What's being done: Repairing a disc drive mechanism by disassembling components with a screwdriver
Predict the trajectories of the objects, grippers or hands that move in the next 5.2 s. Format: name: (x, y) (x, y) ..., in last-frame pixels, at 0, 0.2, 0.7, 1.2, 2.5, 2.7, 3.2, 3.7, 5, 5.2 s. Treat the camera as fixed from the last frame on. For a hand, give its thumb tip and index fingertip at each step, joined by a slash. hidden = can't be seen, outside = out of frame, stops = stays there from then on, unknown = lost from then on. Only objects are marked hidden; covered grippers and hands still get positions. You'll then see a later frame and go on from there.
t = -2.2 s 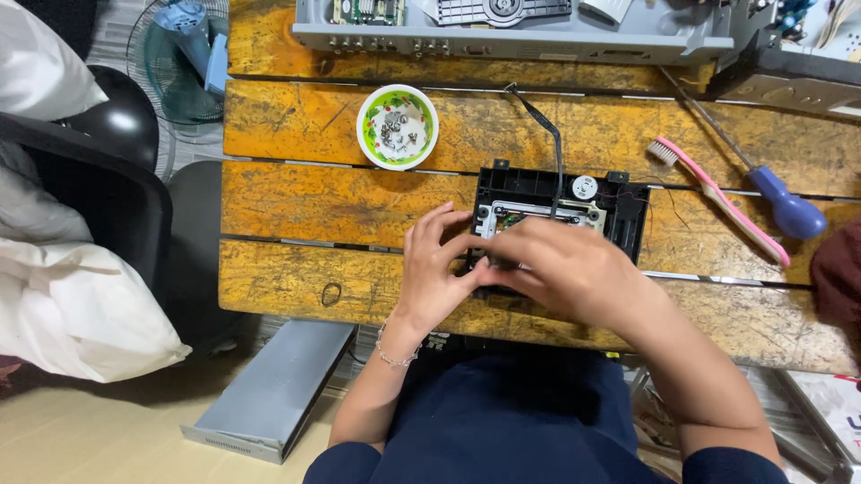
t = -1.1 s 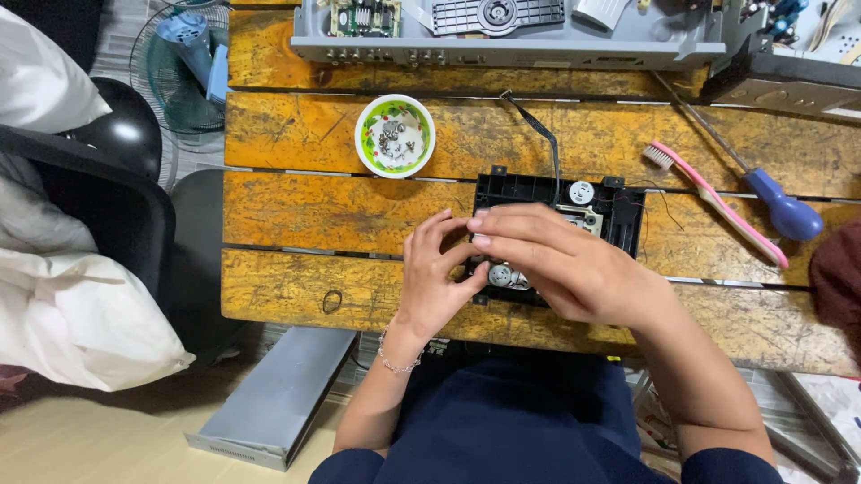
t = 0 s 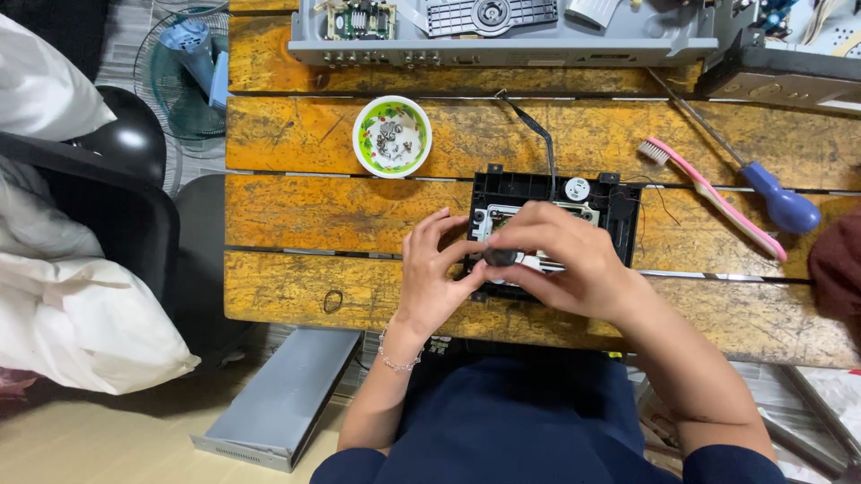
black-handled screwdriver: (499, 257) (558, 229) (766, 269) (745, 268) (721, 274) (719, 273) (705, 268) stops
left hand: (484, 265)/(483, 251) (485, 265)/(485, 252) (487, 267)/(488, 256) (485, 248)/(483, 227) (466, 196)/(465, 175) (394, 165)/(394, 154) (379, 153)/(380, 152) (386, 160)/(390, 157) (357, 150)/(378, 147) (355, 151)/(377, 145)
right hand: (498, 267)/(488, 239) (566, 236)/(587, 202) (848, 270)/(845, 244) (825, 270)/(827, 249) (799, 268)/(796, 246) (797, 270)/(794, 246) (776, 262)/(777, 240) stops

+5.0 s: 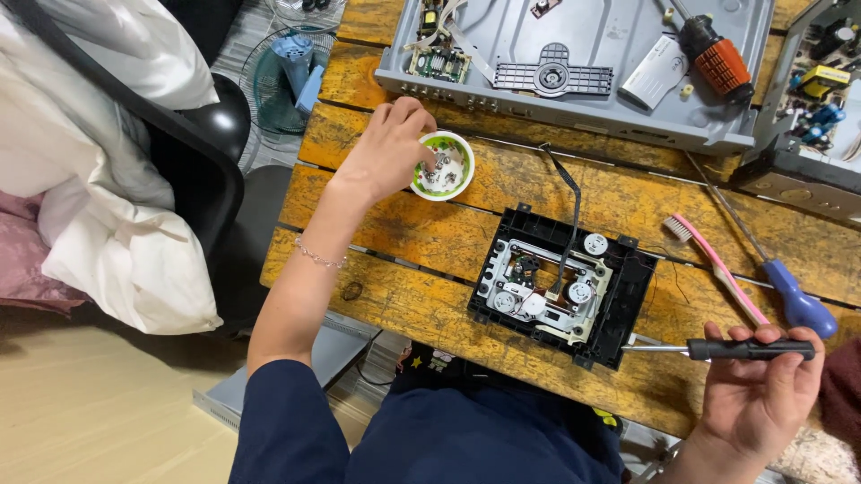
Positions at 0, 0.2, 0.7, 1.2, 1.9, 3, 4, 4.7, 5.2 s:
small metal screw: hidden hidden hidden hidden (436, 168) (586, 336) hidden hidden hidden
left hand: (413, 166)/(432, 167) (411, 167)/(431, 166) (430, 174)/(430, 165) (436, 170)/(432, 167) (435, 173)/(432, 167) (569, 336)/(587, 334) (567, 316)/(576, 312) (570, 308)/(571, 327) (527, 305)/(558, 318)
right hand: (792, 356)/(797, 335) (792, 356)/(796, 336) (790, 356)/(794, 336) (788, 356)/(794, 336) (788, 356)/(791, 337) (787, 360)/(787, 341) (781, 358)/(781, 340) stops

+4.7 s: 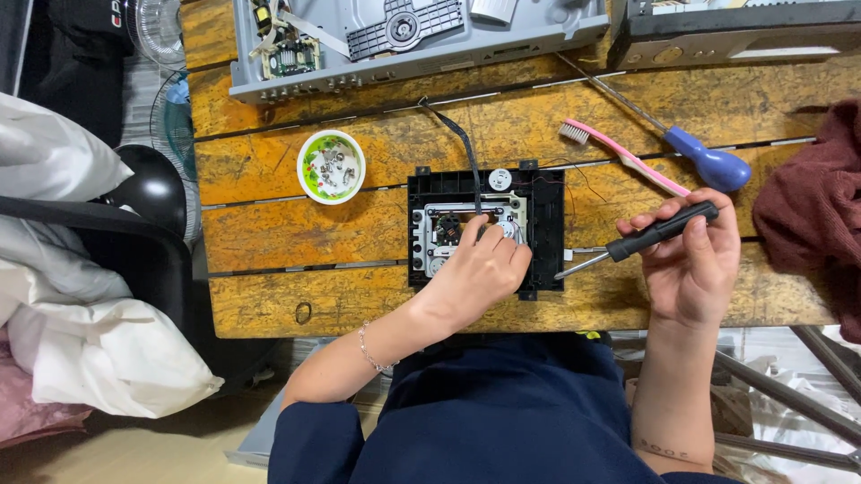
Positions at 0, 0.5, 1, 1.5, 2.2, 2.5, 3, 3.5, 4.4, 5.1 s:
left hand: (500, 248)/(508, 265) (464, 259)/(496, 260) (466, 259)/(498, 255) (478, 254)/(505, 254) (491, 247)/(506, 262) (493, 242)/(506, 263) (496, 244)/(503, 262) (497, 251)/(504, 267) (506, 248)/(504, 267) (503, 258)/(510, 258)

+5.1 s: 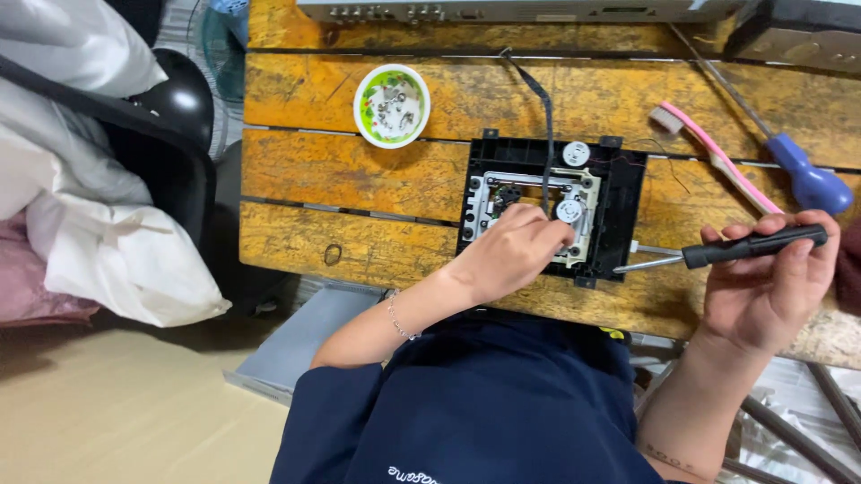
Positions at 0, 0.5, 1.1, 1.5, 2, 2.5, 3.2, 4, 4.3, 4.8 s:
black-handled screwdriver: (720, 251) (672, 247) (678, 252) (680, 250) (677, 252) (682, 253) stops
small metal screw: hidden (565, 239) (572, 247) (577, 242) (578, 244) (584, 241) (580, 248) (580, 250) (577, 253) (575, 246)
left hand: (557, 241)/(566, 242) (557, 241)/(558, 240) (559, 237)/(564, 240) (569, 244)/(571, 240) (572, 246)/(576, 239) (563, 238)/(576, 238) (567, 251)/(576, 244) (562, 249)/(577, 247) (569, 257)/(575, 249) (566, 250)/(573, 244)
right hand: (799, 242)/(804, 223) (733, 257)/(757, 230) (733, 261)/(752, 239) (728, 263)/(747, 244) (722, 263)/(743, 244) (724, 268)/(747, 249) (721, 271)/(742, 252) (724, 277)/(747, 255) stops

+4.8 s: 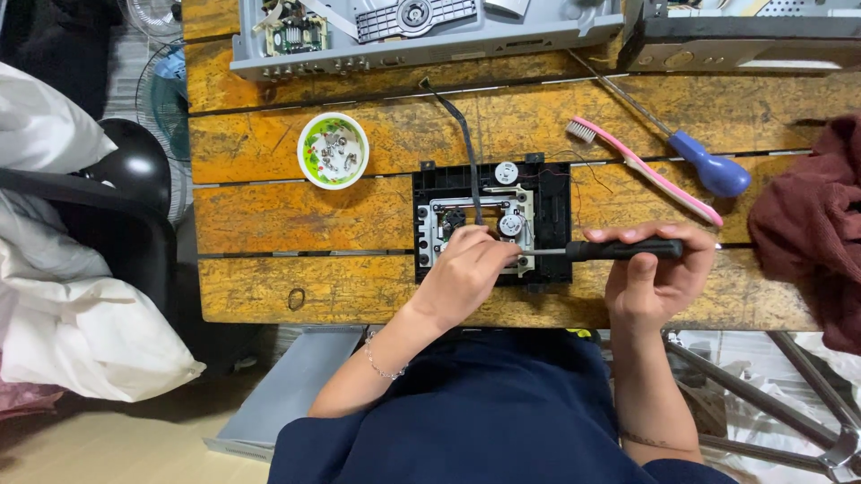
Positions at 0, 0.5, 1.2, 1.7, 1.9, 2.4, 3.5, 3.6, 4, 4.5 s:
black-handled screwdriver: (600, 250) (600, 250) (588, 257) (579, 264) (582, 262) (634, 219) (601, 214) stops
small metal screw: (519, 253) (519, 253) (515, 251) (513, 250) (511, 250) (485, 262) (487, 294) (487, 296) (518, 264) (519, 243)
left hand: (512, 258)/(517, 251) (503, 241)/(512, 245) (489, 252)/(508, 248) (504, 256)/(506, 237) (506, 261)/(505, 241) (487, 264)/(475, 261) (489, 302)/(478, 293) (489, 306)/(480, 295) (477, 297)/(477, 283) (466, 282)/(450, 238)
right hand: (647, 260)/(665, 238) (645, 260)/(663, 237) (614, 271)/(634, 254) (599, 276)/(619, 261) (609, 276)/(630, 261) (666, 236)/(698, 246) (510, 311)/(491, 303) (508, 310)/(492, 304) (522, 267)/(518, 266) (525, 243)/(529, 240)

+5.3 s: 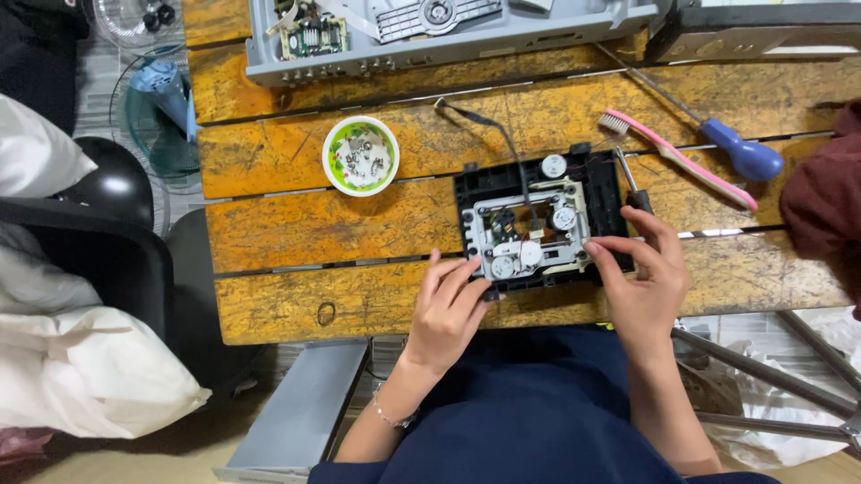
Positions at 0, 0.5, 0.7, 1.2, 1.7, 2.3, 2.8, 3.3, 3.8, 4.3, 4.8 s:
black disc drive mechanism: (542, 221) (539, 209) (520, 233) (520, 230) (522, 227) (524, 227) (525, 227) (528, 226) stops
small metal screw: (585, 243) (571, 238) (565, 236) (550, 231) (550, 221) (553, 222) (558, 223) (558, 219) (558, 251) (558, 287) (564, 284)
left hand: (492, 292)/(487, 281) (511, 303)/(486, 287) (528, 319)/(497, 306) (533, 309)/(523, 316) (541, 313)/(528, 308) (540, 313)/(529, 308) (553, 325)/(529, 306) (557, 329)/(537, 307) (553, 303)/(533, 285) (559, 286)/(564, 287) (556, 283)/(563, 284)
right hand: (589, 241)/(598, 237) (631, 216)/(635, 222) (603, 203)/(606, 207) (552, 226)/(561, 224) (551, 219)/(559, 220) (555, 218)/(561, 218) (561, 222)/(564, 219) (562, 216)/(570, 218) (579, 219)/(584, 221) (560, 288)/(562, 285) (562, 288)/(564, 284)

